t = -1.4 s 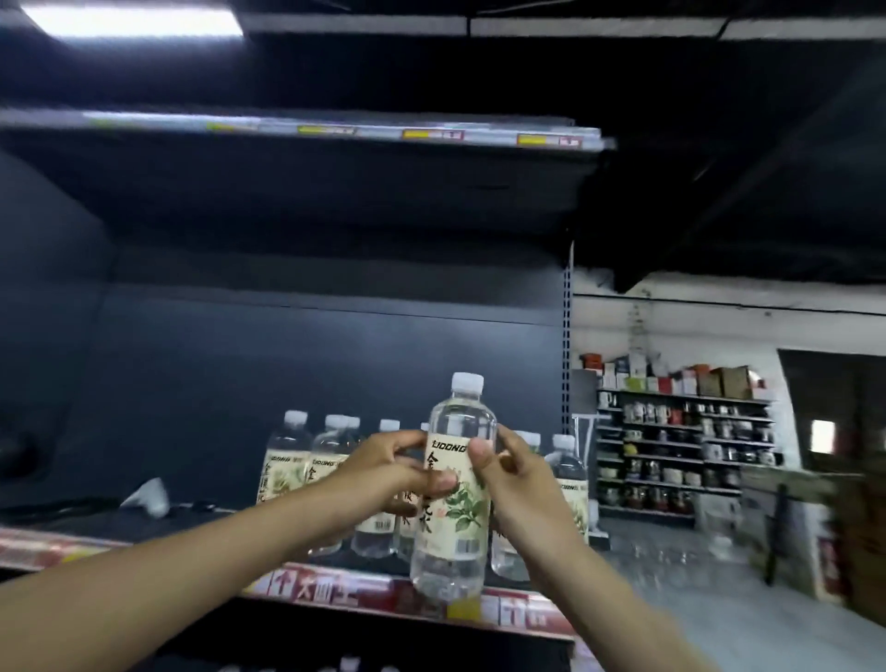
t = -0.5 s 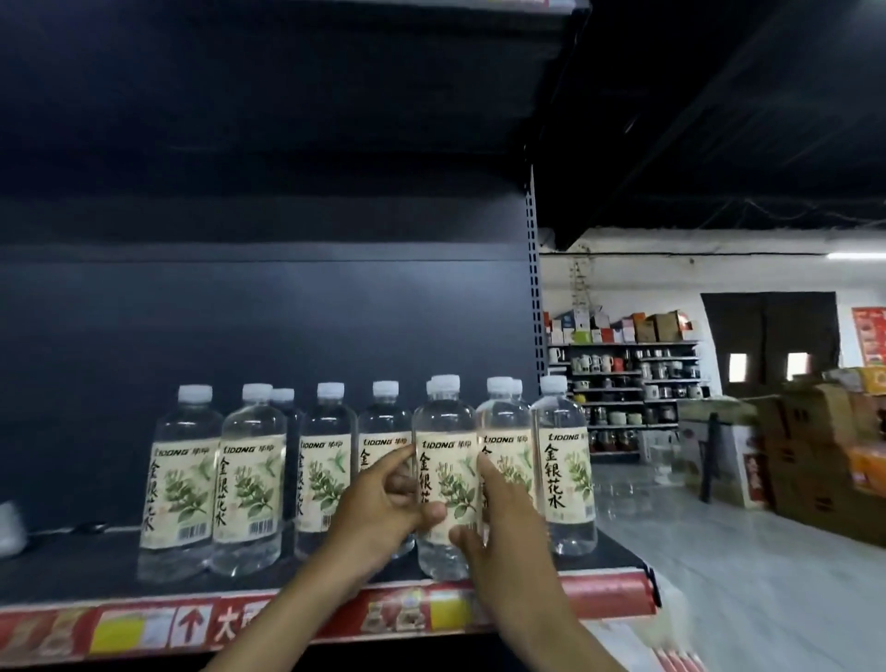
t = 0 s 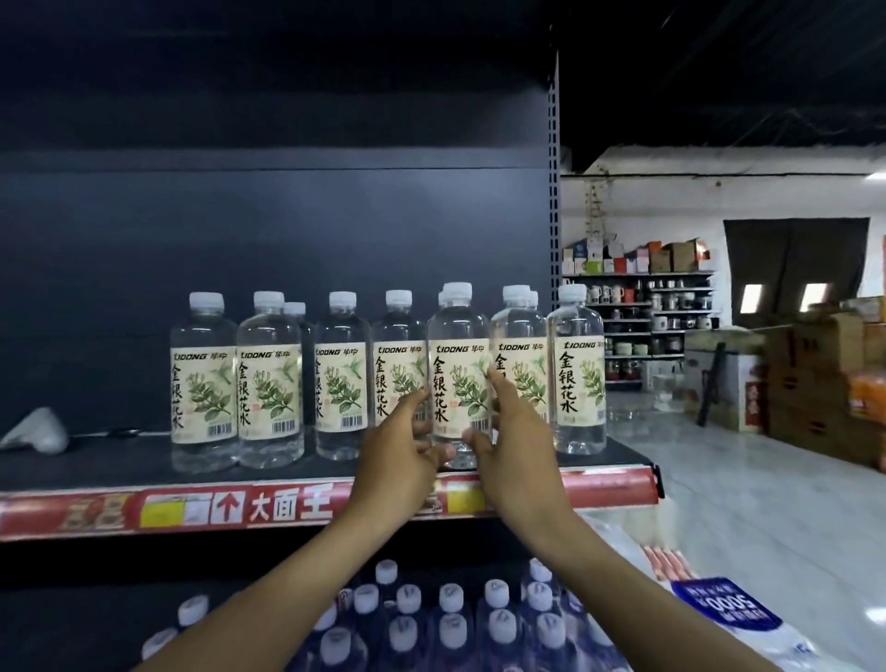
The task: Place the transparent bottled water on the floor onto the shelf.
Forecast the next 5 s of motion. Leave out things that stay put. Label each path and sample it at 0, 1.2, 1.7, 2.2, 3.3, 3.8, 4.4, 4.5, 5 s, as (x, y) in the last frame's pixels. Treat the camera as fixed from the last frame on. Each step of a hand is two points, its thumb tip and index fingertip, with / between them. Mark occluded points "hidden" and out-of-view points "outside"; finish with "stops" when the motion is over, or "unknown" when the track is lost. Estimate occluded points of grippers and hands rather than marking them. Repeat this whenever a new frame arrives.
clear water bottle with leaf label: hidden outside outside outside outside outside (332, 521) (333, 464) (340, 390)
left hand: (452, 447)/(430, 383) outside unknown
right hand: (472, 430)/(488, 361) outside unknown

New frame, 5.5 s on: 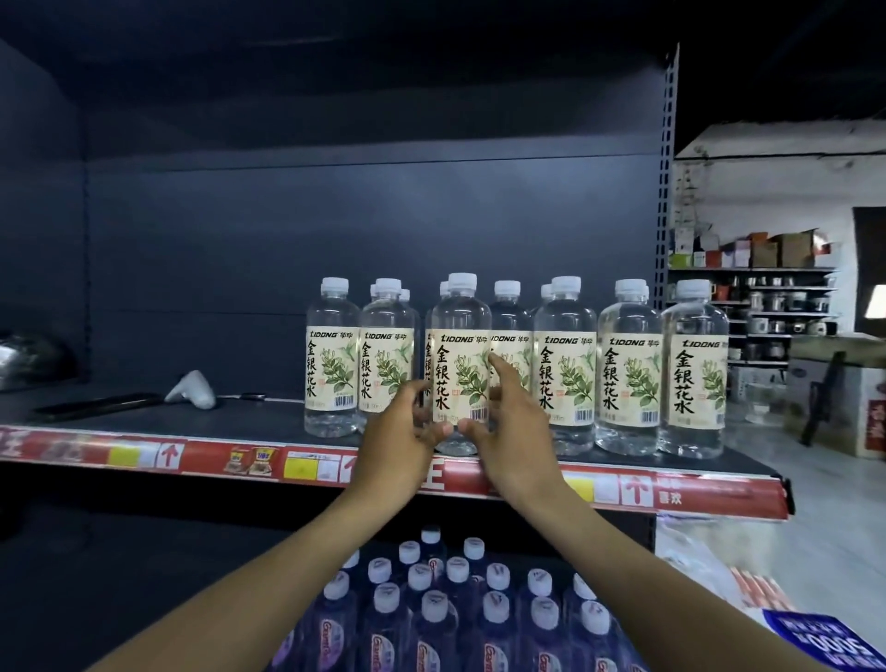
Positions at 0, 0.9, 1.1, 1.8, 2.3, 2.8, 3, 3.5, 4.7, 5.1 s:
clear water bottle with leaf label: hidden hidden hidden hidden hidden outside outside outside (508, 567) (533, 399)
left hand: (451, 421)/(432, 378) (432, 421)/(419, 400) (431, 447)/(425, 406) outside unknown
right hand: (458, 424)/(487, 349) (453, 422)/(475, 367) (444, 443)/(470, 386) outside outside outside outside outside (499, 536)/(523, 435) (528, 443)/(553, 328)

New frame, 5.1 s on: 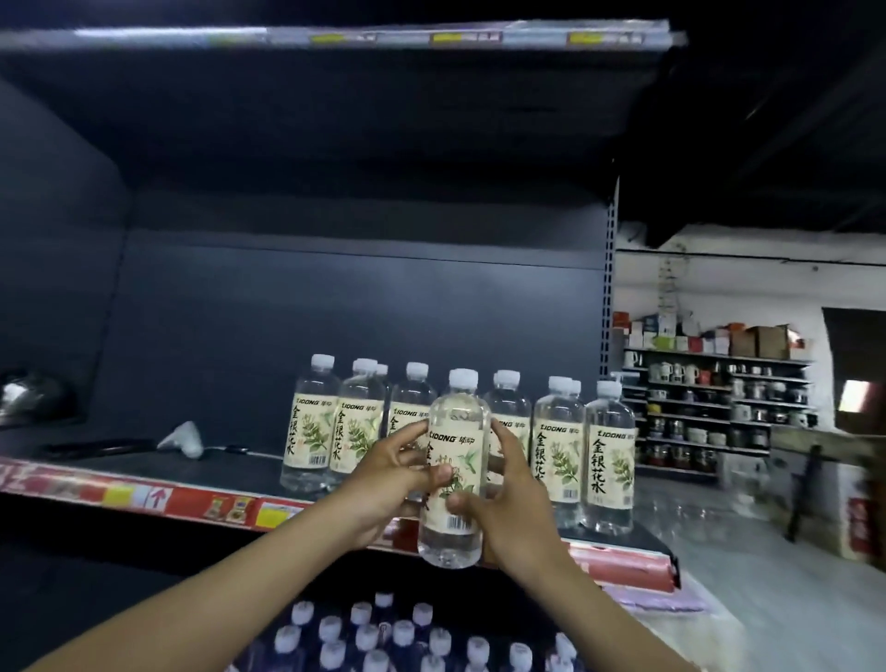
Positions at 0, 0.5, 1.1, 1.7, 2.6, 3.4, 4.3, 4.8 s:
clear water bottle with leaf label: (455, 471) (457, 444) (456, 441) (453, 438) stops
left hand: (453, 479)/(438, 423) (455, 461)/(438, 410) (437, 494)/(429, 431) (428, 493)/(435, 435) outside unknown
right hand: (451, 506)/(480, 415) (444, 475)/(478, 409) (457, 485)/(469, 426) (472, 507)/(468, 427) outside/(312, 610) outside unknown

